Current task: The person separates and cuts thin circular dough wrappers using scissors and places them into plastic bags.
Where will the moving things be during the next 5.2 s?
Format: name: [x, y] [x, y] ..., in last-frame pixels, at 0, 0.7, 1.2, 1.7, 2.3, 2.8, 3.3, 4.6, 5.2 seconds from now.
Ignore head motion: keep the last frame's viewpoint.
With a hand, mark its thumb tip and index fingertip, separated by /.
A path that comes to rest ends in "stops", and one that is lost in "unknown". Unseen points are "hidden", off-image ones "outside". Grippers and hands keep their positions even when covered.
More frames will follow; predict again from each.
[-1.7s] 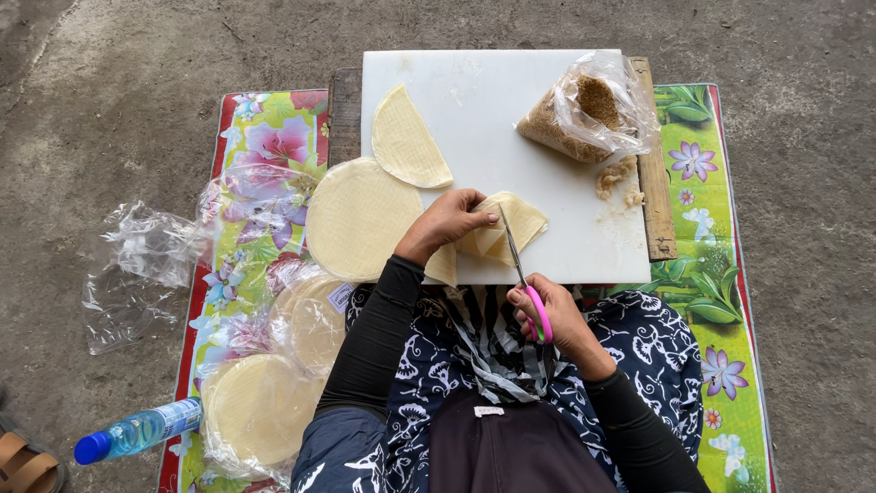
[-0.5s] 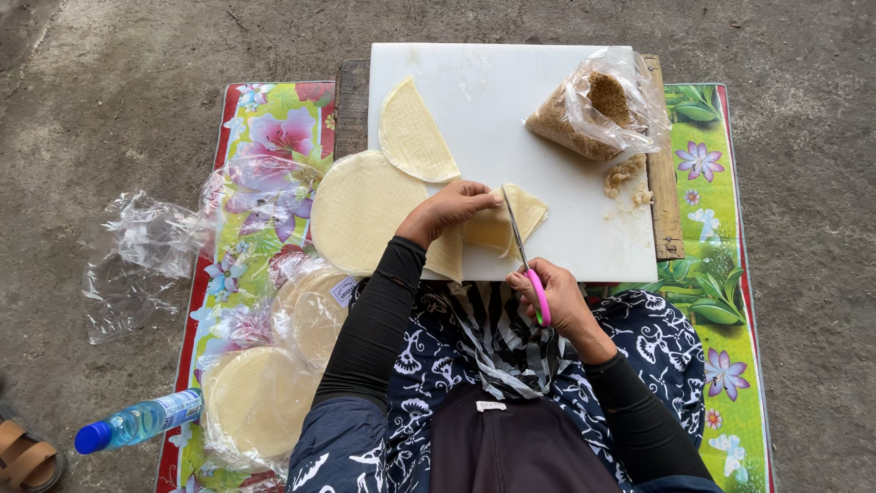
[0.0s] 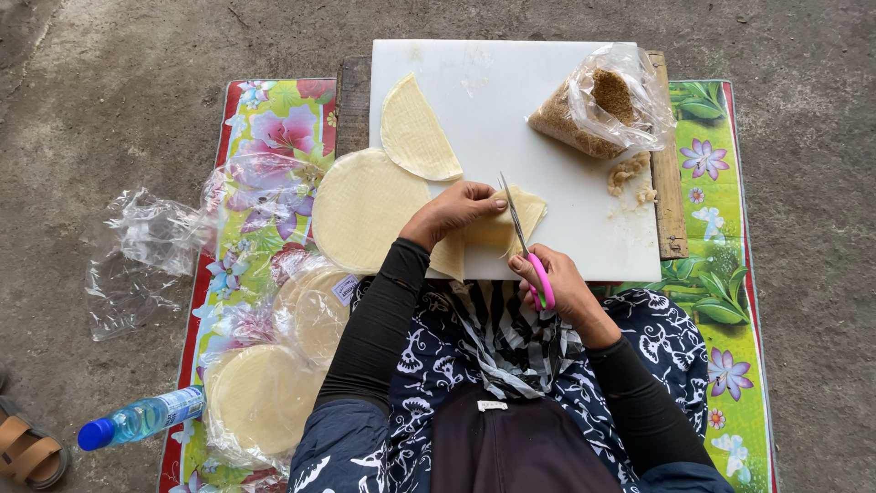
pink-handled scissors: [530, 257] [606, 291] [624, 315] [622, 306] [620, 244] [623, 241] [627, 238] [619, 239] [618, 241]
wedge-shaped stack of dough wrappers: [495, 225] [483, 202] [530, 243] [532, 226] [523, 227] [528, 229] [530, 226] [449, 239] [449, 235]
left hand: [505, 202]/[503, 211] [489, 184]/[489, 193] [541, 232]/[534, 226] [535, 211]/[539, 178] [527, 228]/[514, 204] [529, 222]/[524, 197] [524, 220]/[517, 202] [451, 233]/[440, 202] [408, 144]/[379, 143]
right hand: [513, 258]/[517, 271] [591, 297]/[583, 296] [611, 324]/[602, 321] [604, 314]/[599, 309] [597, 248]/[599, 241] [602, 244]/[602, 238] [602, 245]/[604, 237] [597, 245]/[600, 237] [595, 249]/[599, 239]

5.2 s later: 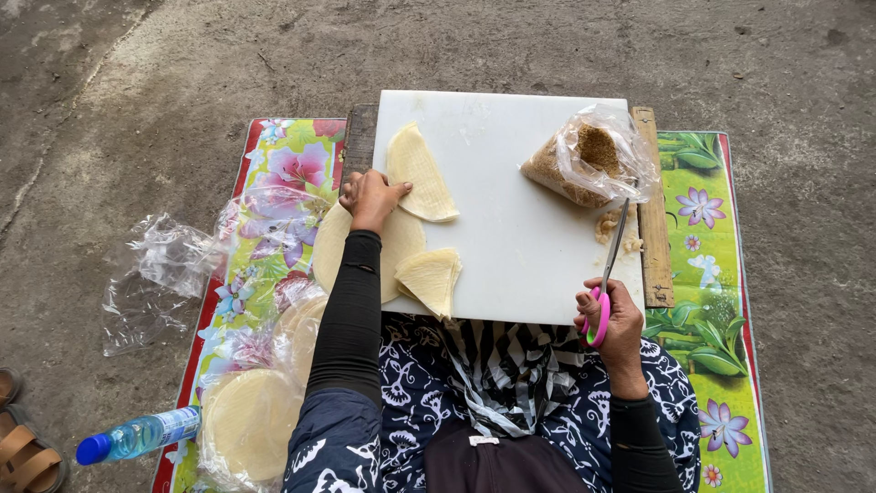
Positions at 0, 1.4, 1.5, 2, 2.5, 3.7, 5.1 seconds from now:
pink-handled scissors: [604, 289] [602, 284] [602, 285] [604, 284] [606, 285] [581, 260] [567, 366]
half-circle stack of dough wrappers: [419, 177] [420, 177] [421, 176] [480, 188] [512, 262] [532, 256] [529, 257]
left hand: [411, 187]/[385, 185] [400, 166]/[382, 159] [408, 163]/[388, 157] [484, 190]/[488, 144] [514, 247]/[525, 214] [548, 245]/[545, 195] [500, 253]/[487, 230]
right hand: [580, 295]/[586, 285] [578, 292]/[584, 283] [578, 293]/[584, 284] [581, 291]/[587, 282] [581, 291]/[588, 282] [562, 271]/[589, 249] [565, 375]/[556, 371]

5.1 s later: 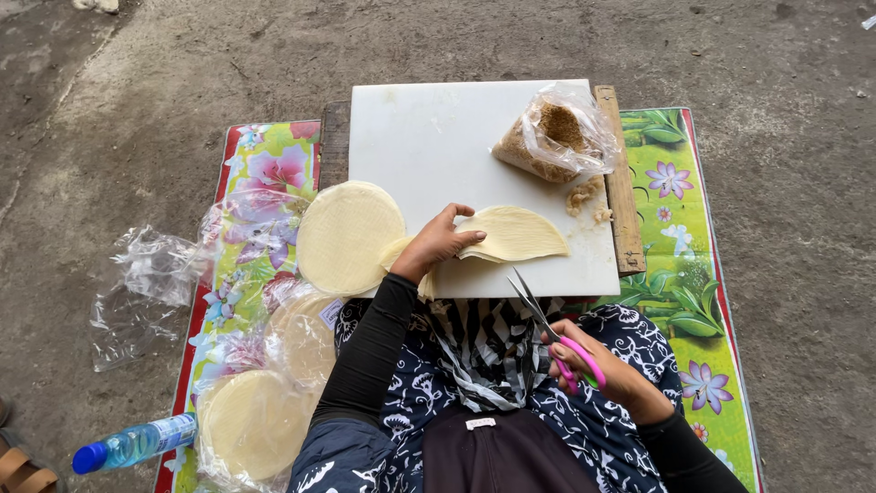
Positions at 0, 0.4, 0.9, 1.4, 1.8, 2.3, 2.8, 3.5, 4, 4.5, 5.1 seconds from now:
pink-handled scissors: [554, 337] [542, 310] [545, 310] [545, 309] [541, 306] [541, 305] [542, 305] [528, 283] [528, 283] [523, 278] [523, 275]
left hand: [484, 234]/[471, 214] [487, 240]/[468, 212] [499, 272]/[493, 252] [497, 262]/[499, 250] [498, 267]/[501, 252] [497, 265]/[499, 252] [495, 263]/[492, 244] stops
right hand: [553, 344]/[544, 343] [537, 311]/[538, 313] [540, 313]/[540, 309] [537, 314]/[540, 308] [528, 310]/[536, 304] [526, 312]/[541, 303] [527, 310]/[542, 300] [516, 289]/[532, 283] [517, 292]/[533, 284] [508, 280]/[526, 276] [513, 276]/[527, 272]

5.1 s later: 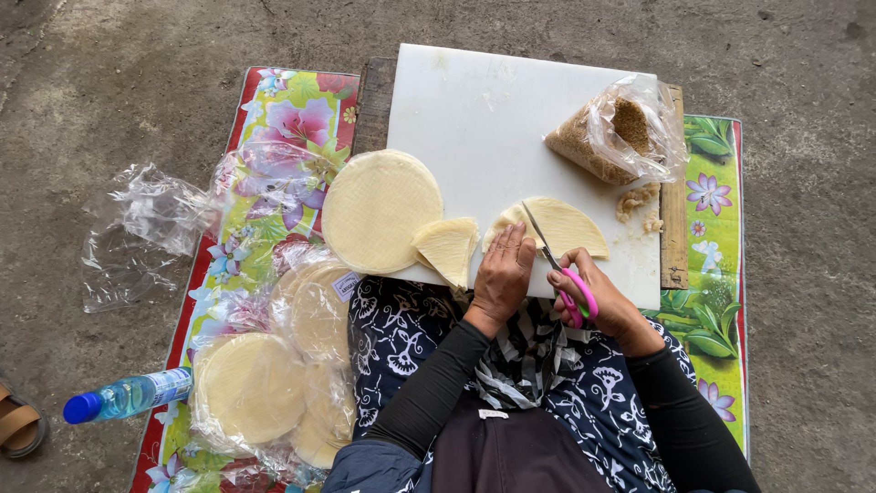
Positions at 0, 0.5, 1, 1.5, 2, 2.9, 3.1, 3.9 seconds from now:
pink-handled scissors: [558, 271] [560, 271] [550, 253] [550, 250] [555, 258] [579, 312] [578, 314] [602, 329]
small triangular stack of dough wrappers: hidden hidden hidden hidden [501, 227] [452, 244] stops
left hand: [526, 249]/[527, 240] [525, 247]/[526, 237] [526, 247]/[526, 237] [527, 248]/[527, 238] [514, 231]/[512, 225] [453, 261]/[457, 247] [459, 271]/[461, 258] [544, 212]/[526, 184]
right hand: [550, 272]/[559, 268] [551, 274]/[560, 270] [544, 252]/[551, 255] [536, 251]/[551, 252] [549, 259]/[555, 256] [578, 322]/[574, 305] [577, 325]/[572, 309] [601, 336]/[597, 318]

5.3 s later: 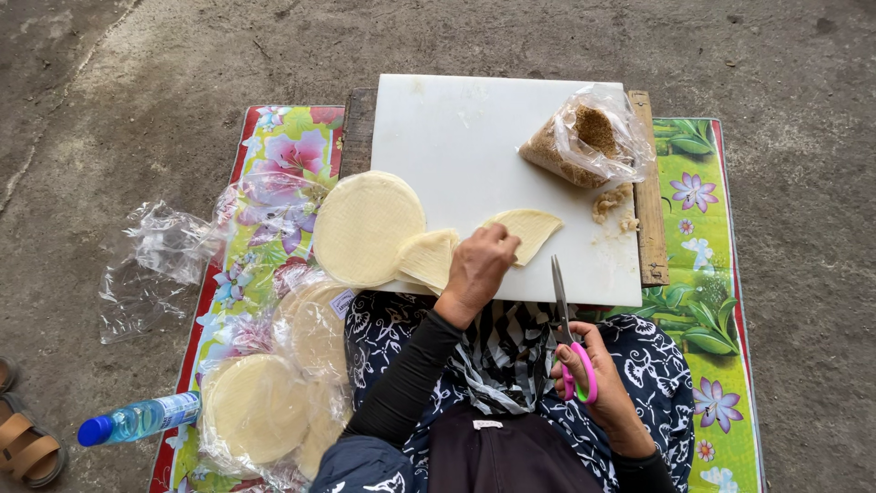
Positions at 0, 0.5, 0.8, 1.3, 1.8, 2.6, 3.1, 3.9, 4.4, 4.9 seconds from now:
pink-handled scissors: [567, 338] [559, 347] [551, 349] [546, 329] [547, 341] [541, 317] [542, 316] [538, 311] [531, 306] [532, 308]
left hand: [510, 255]/[509, 244] [503, 259]/[508, 259] [501, 260]/[506, 259] [505, 265]/[506, 260] [502, 255]/[507, 251] [509, 274]/[511, 260] [509, 266]/[510, 252] stops
right hand: [562, 346]/[560, 332] [549, 355]/[550, 340] [549, 352]/[544, 341] [547, 329]/[538, 322] [544, 344]/[531, 334] [524, 321]/[531, 337] [526, 319]/[531, 336] [527, 308]/[525, 330] [519, 305]/[520, 327] [518, 312]/[521, 330]

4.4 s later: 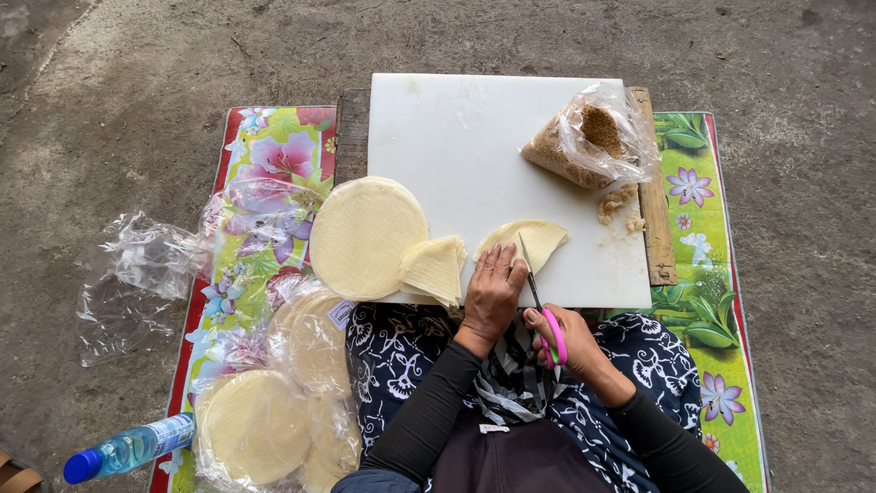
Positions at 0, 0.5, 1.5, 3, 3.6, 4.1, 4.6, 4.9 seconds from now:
pink-handled scissors: [541, 310] [541, 311] [545, 298] [538, 277] [570, 277] [654, 231] stops
left hand: [517, 271]/[517, 262] [518, 270]/[516, 263] [518, 272]/[517, 264] [519, 268]/[517, 259] [527, 276]/[516, 249] [496, 241]/[477, 219] [498, 243]/[487, 231] [500, 251]/[505, 233]
right hand: [529, 309]/[530, 330] [528, 316]/[530, 334] [533, 299]/[535, 320] [528, 275]/[532, 301] [568, 281]/[555, 289] [643, 231]/[633, 229] stops

